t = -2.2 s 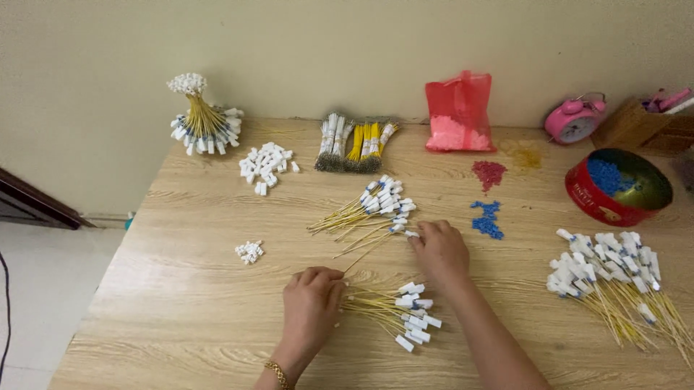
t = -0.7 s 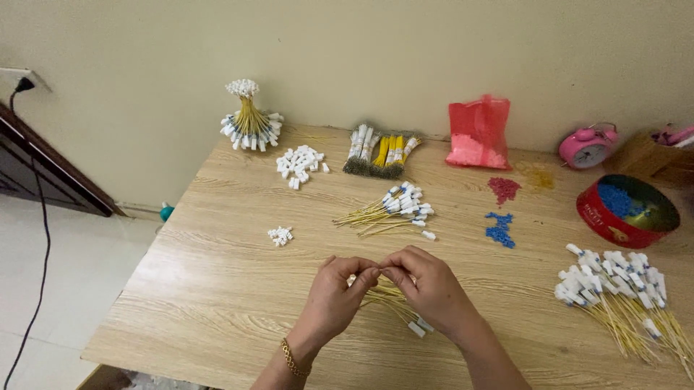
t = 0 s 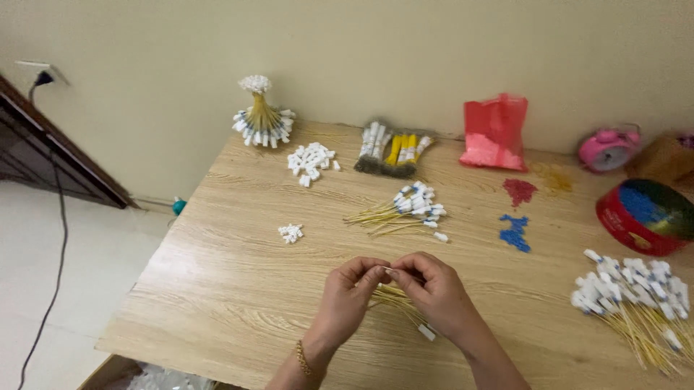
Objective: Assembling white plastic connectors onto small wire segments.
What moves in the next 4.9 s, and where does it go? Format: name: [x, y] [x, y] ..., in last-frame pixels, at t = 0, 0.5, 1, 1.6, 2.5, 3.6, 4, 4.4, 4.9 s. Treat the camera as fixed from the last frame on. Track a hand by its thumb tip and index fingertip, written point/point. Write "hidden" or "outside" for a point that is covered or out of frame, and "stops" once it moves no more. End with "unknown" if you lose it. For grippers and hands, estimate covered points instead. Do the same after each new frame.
small white plastic connector: hidden hidden hidden [374, 259] [394, 269] [393, 269] [389, 268] [393, 274] [393, 274]
left hand: [382, 270]/[391, 269] [359, 252]/[357, 240] [299, 227]/[293, 226] [370, 263]/[374, 258] [386, 269]/[396, 269] [382, 268]/[390, 267] [380, 270]/[388, 262] [382, 273]/[392, 269] [385, 273]/[393, 269]
right hand: [395, 275]/[395, 273] [399, 267]/[399, 268] [400, 265]/[401, 270] [403, 269]/[402, 276] [404, 273]/[406, 278] [404, 272]/[403, 276] [405, 272]/[406, 281] stops

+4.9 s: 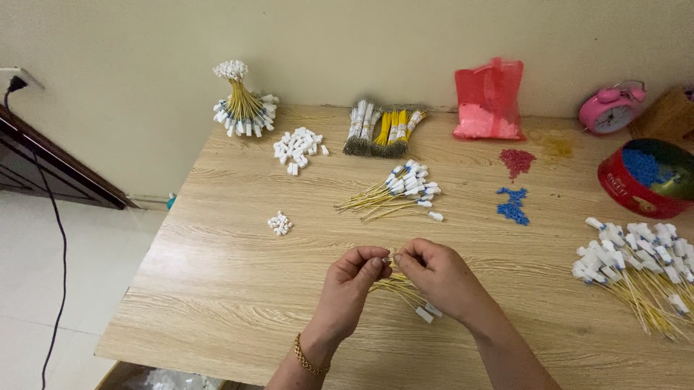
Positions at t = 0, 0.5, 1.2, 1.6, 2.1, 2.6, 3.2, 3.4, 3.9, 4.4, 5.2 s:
yellow wire with white plug: [395, 257] [392, 258] [380, 262] [397, 268] hidden hidden hidden hidden hidden hidden hidden
yellow wire with white plug: [402, 207] [402, 207] [402, 207] [399, 216] [418, 227] [408, 244] [391, 254] [389, 255] [392, 250] [386, 247] [399, 256]
small white plastic connector: [386, 261] [387, 262] [374, 265] [364, 262] hidden hidden hidden hidden hidden hidden hidden
left hand: [378, 260]/[386, 256] [381, 262]/[387, 257] [372, 266]/[378, 262] [356, 265]/[357, 256] [416, 235]/[410, 208] [374, 256]/[373, 256] [378, 259]/[382, 253] [377, 257]/[380, 257] [311, 233]/[305, 221] [297, 229]/[294, 227] [376, 255]/[386, 252]
right hand: [398, 259]/[400, 266] [396, 260]/[399, 265] [382, 265]/[387, 265] [428, 223]/[433, 216] [429, 230]/[424, 214] [434, 245]/[437, 227] [395, 258]/[395, 256] [394, 259]/[395, 259] [395, 254]/[397, 253] [389, 253]/[390, 256] [402, 263]/[405, 267]

